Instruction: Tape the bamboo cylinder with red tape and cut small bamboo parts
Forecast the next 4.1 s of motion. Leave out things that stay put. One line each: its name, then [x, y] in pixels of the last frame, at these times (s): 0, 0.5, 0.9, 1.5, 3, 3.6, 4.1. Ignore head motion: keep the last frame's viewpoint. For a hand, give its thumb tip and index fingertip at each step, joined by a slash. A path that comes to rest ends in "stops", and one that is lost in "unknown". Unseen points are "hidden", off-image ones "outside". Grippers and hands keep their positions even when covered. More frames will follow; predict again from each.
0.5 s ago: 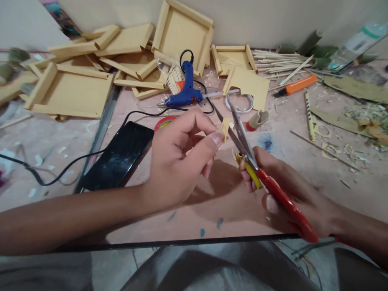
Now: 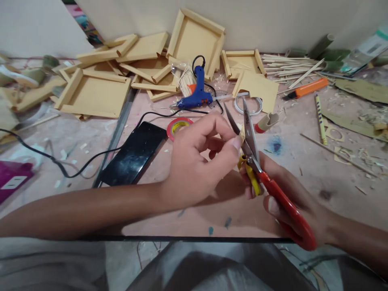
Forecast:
scissors with red and yellow handles: [255, 163] [254, 164] [256, 165] [257, 164] [258, 164] [258, 161] [271, 152]
left hand: [241, 139]/[230, 154] [243, 142]/[231, 157] [249, 141]/[231, 154] [250, 133]/[229, 145] [239, 134]/[226, 147] [241, 140]/[229, 153] [246, 182]/[234, 186]
right hand: [255, 203]/[250, 188] [263, 205]/[253, 190] [260, 202]/[256, 189] [263, 201]/[254, 188] [265, 198]/[250, 188] [263, 197]/[250, 187] [244, 185]/[262, 171]

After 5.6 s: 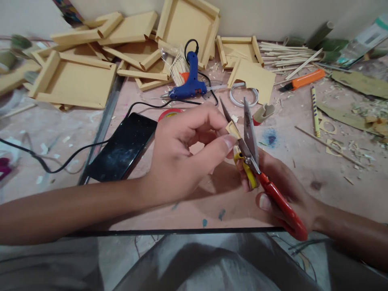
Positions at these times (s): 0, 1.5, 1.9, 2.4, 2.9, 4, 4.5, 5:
right hand: [250, 203]/[250, 184] [253, 202]/[252, 185] [253, 199]/[256, 186] [256, 204]/[256, 187] [253, 201]/[254, 184] [247, 206]/[255, 185] [246, 205]/[257, 185] [248, 204]/[259, 187]

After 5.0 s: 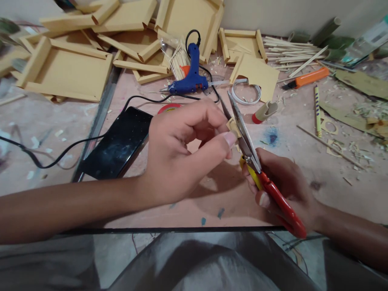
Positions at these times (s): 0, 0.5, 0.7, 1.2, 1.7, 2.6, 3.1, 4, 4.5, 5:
scissors with red and yellow handles: [255, 163] [254, 161] [256, 157] [254, 166] [252, 165] [252, 164] [253, 164] [256, 112] [247, 117] [256, 108]
small pale yellow bamboo piece: [233, 129] [232, 127] [232, 126] [233, 128] [234, 131] [233, 130] [232, 130] [232, 145] [232, 149] [233, 140]
left hand: [238, 138]/[226, 152] [233, 136]/[225, 150] [237, 136]/[227, 150] [243, 138]/[226, 149] [237, 139]/[226, 154] [237, 137]/[227, 154] [236, 138]/[226, 152] [226, 154]/[225, 158] [228, 158]/[222, 161] [234, 144]/[229, 154]
right hand: [250, 205]/[261, 187] [253, 201]/[260, 187] [255, 196]/[257, 183] [257, 208]/[249, 185] [254, 203]/[254, 184] [248, 199]/[258, 186] [251, 199]/[259, 186] [226, 154]/[252, 133] [225, 152]/[249, 137] [227, 143]/[253, 128]

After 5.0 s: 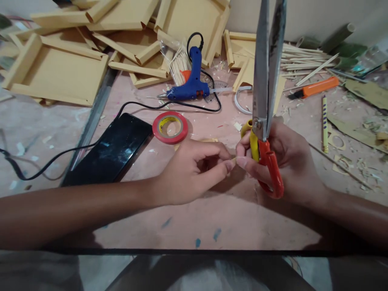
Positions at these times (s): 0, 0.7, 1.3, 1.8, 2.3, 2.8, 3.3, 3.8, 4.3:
scissors with red and yellow handles: [262, 129] [245, 159] [245, 161] [244, 159] stops
small pale yellow bamboo piece: [234, 161] [224, 126] [226, 133] [225, 132] [221, 131] [220, 129] [219, 129] [218, 128] [214, 124]
left hand: [235, 164]/[229, 174] [225, 128]/[223, 154] [232, 135]/[222, 158] [227, 133]/[219, 156] [223, 131]/[216, 153] [216, 128]/[213, 148] [217, 129]/[212, 149] [215, 126]/[212, 147] [223, 121]/[213, 145]
right hand: [227, 168]/[258, 148] [239, 207]/[257, 182] [237, 207]/[252, 182] [237, 204]/[248, 179] [235, 203]/[254, 179] [232, 204]/[255, 178] [235, 204]/[254, 178] [240, 199]/[239, 177] [239, 198]/[245, 179]

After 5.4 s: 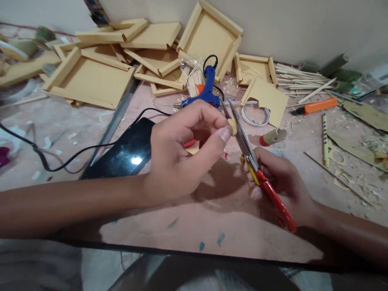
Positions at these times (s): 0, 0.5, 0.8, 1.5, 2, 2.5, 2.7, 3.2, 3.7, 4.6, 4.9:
scissors with red and yellow handles: [252, 161] [252, 160] [253, 159] [261, 165] [260, 164] [260, 165] [262, 159] [262, 166] [261, 165] [297, 151] [291, 180]
small pale yellow bamboo piece: [232, 127] [231, 127] [230, 127] [240, 140] [239, 138] [237, 137] [236, 136] [243, 143] [242, 143] [255, 173] [259, 203]
left hand: [242, 130]/[227, 142] [241, 131]/[224, 141] [233, 129]/[223, 141] [240, 146]/[236, 157] [235, 138]/[232, 151] [231, 138]/[229, 152] [235, 140]/[228, 154] [237, 142]/[238, 151] [237, 145]/[238, 155] [255, 173]/[252, 183] [255, 201]/[255, 212]
right hand: [239, 197]/[258, 182] [234, 198]/[260, 182] [240, 196]/[261, 180] [248, 201]/[266, 184] [247, 199]/[266, 184] [245, 203]/[264, 186] [246, 196]/[268, 184] [255, 207]/[265, 185] [253, 206]/[262, 184] [253, 199]/[273, 173] [251, 229]/[279, 196]

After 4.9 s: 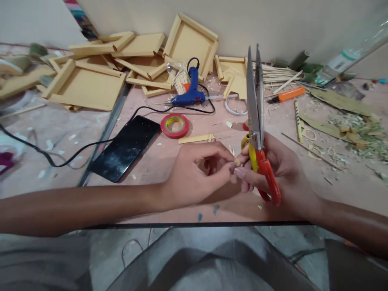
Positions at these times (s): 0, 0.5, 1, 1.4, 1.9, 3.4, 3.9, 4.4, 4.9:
scissors with red and yellow handles: [256, 139] [261, 137] [266, 144] [258, 145] [255, 148] [241, 166] [241, 166] [265, 129] [245, 122]
small pale yellow bamboo piece: [237, 162] [236, 163] [237, 164] [236, 173] [227, 145] [228, 146] [228, 145] hidden hidden
left hand: [234, 163]/[235, 171] [234, 166]/[232, 174] [236, 170]/[232, 177] [237, 176]/[227, 181] [226, 149]/[218, 158] [236, 150]/[222, 160] [242, 150]/[224, 159] [223, 169]/[221, 173] [218, 153]/[213, 148]
right hand: [230, 178]/[253, 157] [235, 170]/[253, 151] [237, 173]/[257, 155] [235, 181]/[252, 160] [253, 170]/[241, 172] [239, 197]/[244, 189] [238, 196]/[244, 188] [252, 149]/[267, 151] [234, 140]/[248, 134]

